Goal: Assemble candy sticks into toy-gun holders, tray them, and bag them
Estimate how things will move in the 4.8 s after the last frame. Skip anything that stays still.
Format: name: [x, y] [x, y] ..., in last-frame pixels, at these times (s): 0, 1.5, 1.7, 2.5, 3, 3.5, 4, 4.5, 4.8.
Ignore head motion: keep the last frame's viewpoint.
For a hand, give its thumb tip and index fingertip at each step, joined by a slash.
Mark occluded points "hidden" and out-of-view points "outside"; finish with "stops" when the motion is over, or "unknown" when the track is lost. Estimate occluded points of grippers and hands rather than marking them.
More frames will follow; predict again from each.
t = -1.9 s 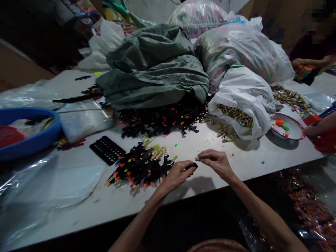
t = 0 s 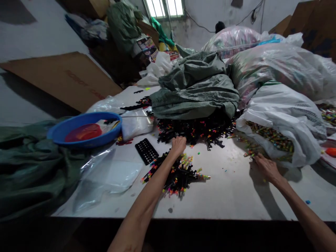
black toy-gun holder: [179, 139] [203, 169] [200, 171] [199, 186] stops
candy stick: [255, 156] [217, 178] [215, 183] [208, 202] stops
black toy-gun holder: hidden hidden hidden [210, 140] [225, 152] [223, 170] [224, 174] [225, 180] [222, 187]
candy stick: hidden hidden hidden hidden [249, 147] [236, 169] [236, 174] [237, 182] [233, 188]
left hand: [184, 144]/[186, 145] [215, 171]/[211, 167] [209, 174]/[209, 168] [206, 145]/[211, 145] [229, 154]/[230, 156] [229, 172]/[228, 174] [230, 178]/[229, 179] [230, 184]/[227, 186] [229, 190]/[225, 195]
right hand: [257, 161]/[256, 163] [221, 184]/[216, 181] [214, 188]/[213, 191] [221, 161]/[218, 155] [246, 154]/[244, 153] [241, 172]/[235, 172] [244, 175]/[238, 178] [243, 181]/[241, 189] [237, 190]/[238, 198]

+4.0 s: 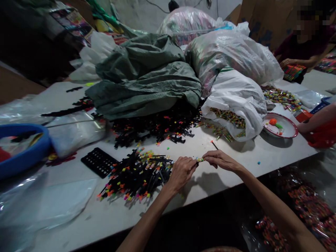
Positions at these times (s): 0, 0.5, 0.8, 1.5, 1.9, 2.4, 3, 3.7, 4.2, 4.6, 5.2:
black toy-gun holder: [191, 164] [193, 169] [190, 176] [178, 153] [178, 153] [178, 153] [178, 153] [178, 153] hidden hidden hidden
candy stick: [201, 160] [202, 167] [200, 174] [191, 148] stops
black toy-gun holder: hidden hidden hidden [183, 135] [181, 135] [187, 157] [189, 161] [184, 168] stops
candy stick: hidden hidden hidden [216, 132] [208, 144] [199, 154] [199, 158] [197, 166] [200, 162] stops
black toy-gun holder: hidden hidden hidden hidden hidden hidden hidden hidden [188, 137] [192, 151] [194, 159]
candy stick: hidden hidden hidden hidden hidden hidden hidden [223, 139] [217, 141] [205, 147] [205, 156]
left hand: [197, 166]/[197, 167] [198, 171]/[197, 173] [197, 176]/[194, 182] [179, 138]/[182, 140] [180, 139]/[182, 142] [194, 157]/[194, 160] [195, 162]/[194, 164] [191, 162]/[193, 160] [191, 137]/[192, 139] [199, 151]/[199, 150] [200, 160]/[200, 162]
right hand: [206, 159]/[202, 163] [206, 165]/[206, 172] [202, 175]/[205, 181] [219, 137]/[216, 137] [209, 145]/[210, 145] [201, 155]/[197, 153] [202, 158]/[198, 159] [220, 143]/[221, 141] [219, 143]/[219, 144] [208, 149]/[204, 148] [208, 159]/[202, 156]

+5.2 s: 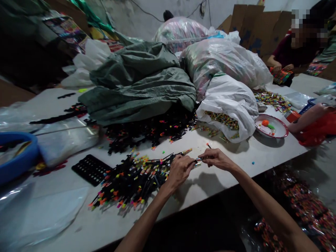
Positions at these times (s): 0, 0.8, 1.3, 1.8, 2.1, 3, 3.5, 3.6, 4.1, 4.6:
black toy-gun holder: [190, 162] [179, 159] hidden hidden hidden hidden hidden hidden hidden hidden
candy stick: [201, 159] [190, 150] hidden hidden hidden hidden hidden hidden hidden hidden
black toy-gun holder: hidden [177, 132] [182, 140] [186, 156] [187, 159] [178, 164] hidden hidden hidden hidden
candy stick: hidden [195, 125] [196, 139] [196, 151] [195, 157] [191, 159] [191, 159] [191, 159] hidden hidden
black toy-gun holder: hidden hidden hidden hidden hidden [170, 133] [179, 142] [177, 147] [180, 164] [184, 170]
candy stick: hidden hidden hidden hidden hidden hidden hidden [204, 126] [197, 145] [194, 163]
left hand: [195, 164]/[196, 165] [180, 136]/[183, 135] [185, 141]/[186, 141] [193, 158]/[195, 157] [192, 160]/[194, 161] [171, 138]/[176, 140] [183, 140]/[184, 141] [183, 145]/[183, 146] [185, 162]/[187, 164] [189, 171]/[192, 170]
right hand: [202, 162]/[197, 159] [195, 129]/[193, 131] [198, 138]/[199, 137] [198, 153]/[195, 152] [198, 157]/[195, 155] [205, 132]/[207, 131] unknown

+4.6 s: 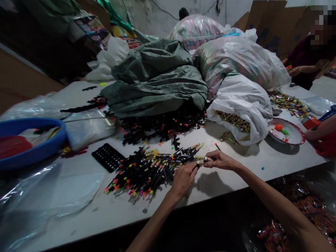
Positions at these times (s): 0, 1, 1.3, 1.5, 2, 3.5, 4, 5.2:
black toy-gun holder: [191, 167] [193, 184] [186, 168] hidden hidden hidden hidden hidden
candy stick: [203, 161] [207, 180] [201, 164] hidden hidden hidden hidden hidden
black toy-gun holder: hidden [175, 144] [172, 141] [175, 143] [180, 155] [181, 161] hidden hidden
candy stick: hidden hidden [211, 149] [212, 150] [199, 155] [197, 156] hidden hidden
black toy-gun holder: hidden hidden hidden hidden hidden hidden [157, 138] [185, 166]
candy stick: hidden hidden hidden hidden hidden hidden [215, 151] [196, 163]
left hand: [197, 168]/[200, 168] [201, 180]/[198, 189] [181, 144]/[183, 146] [177, 143]/[178, 147] [185, 154]/[186, 154] [173, 149]/[174, 148] [163, 140]/[164, 138] [187, 171]/[188, 174]
right hand: [204, 166]/[209, 166] [210, 181]/[208, 181] [208, 152]/[210, 152] [209, 151]/[213, 155] [199, 158]/[198, 153] [208, 151]/[205, 149] [217, 153]/[216, 154] [195, 171]/[192, 171]

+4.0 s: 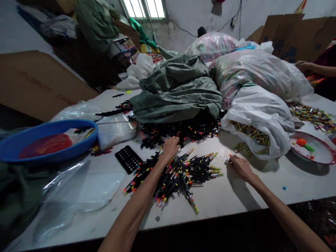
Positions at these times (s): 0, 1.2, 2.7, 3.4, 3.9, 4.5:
black toy-gun holder: [173, 143] [198, 174] [198, 168] hidden hidden hidden
candy stick: [228, 161] [209, 173] [214, 169] hidden hidden hidden
black toy-gun holder: hidden hidden [180, 139] [197, 160] [205, 174] [203, 178]
candy stick: hidden hidden [236, 141] [219, 157] [217, 171] [214, 175]
left hand: [179, 146]/[180, 144] [203, 181]/[204, 184] [183, 142]/[185, 145] [202, 161]/[203, 158] [213, 178]/[213, 179] [211, 181]/[212, 184]
right hand: [232, 164]/[230, 165] [211, 181]/[208, 182] [237, 147]/[234, 147] [220, 159]/[221, 158] [219, 167]/[220, 168] [217, 174]/[220, 179]

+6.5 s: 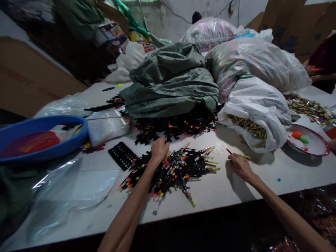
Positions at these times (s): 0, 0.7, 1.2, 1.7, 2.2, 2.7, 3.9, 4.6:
black toy-gun holder: [163, 143] [194, 172] [196, 172] [193, 171] [195, 174] hidden hidden hidden
candy stick: [230, 157] [205, 173] [206, 173] [203, 173] [210, 168] hidden hidden hidden
black toy-gun holder: hidden hidden hidden hidden hidden [141, 141] [190, 191] [200, 198]
candy stick: [245, 157] [245, 157] [245, 157] [245, 157] [245, 157] [239, 155] [202, 194] [213, 208]
left hand: [170, 145]/[170, 145] [202, 172]/[199, 168] [206, 172]/[201, 167] [201, 170]/[198, 167] [176, 158]/[179, 156] [145, 145]/[142, 145] [196, 188]/[194, 188] [203, 195]/[201, 192]
right hand: [231, 162]/[229, 162] [206, 177]/[205, 175] [209, 178]/[206, 177] [201, 178]/[199, 177] [218, 164]/[216, 156] [238, 157]/[238, 159] [206, 195]/[203, 189] [215, 205]/[211, 203]

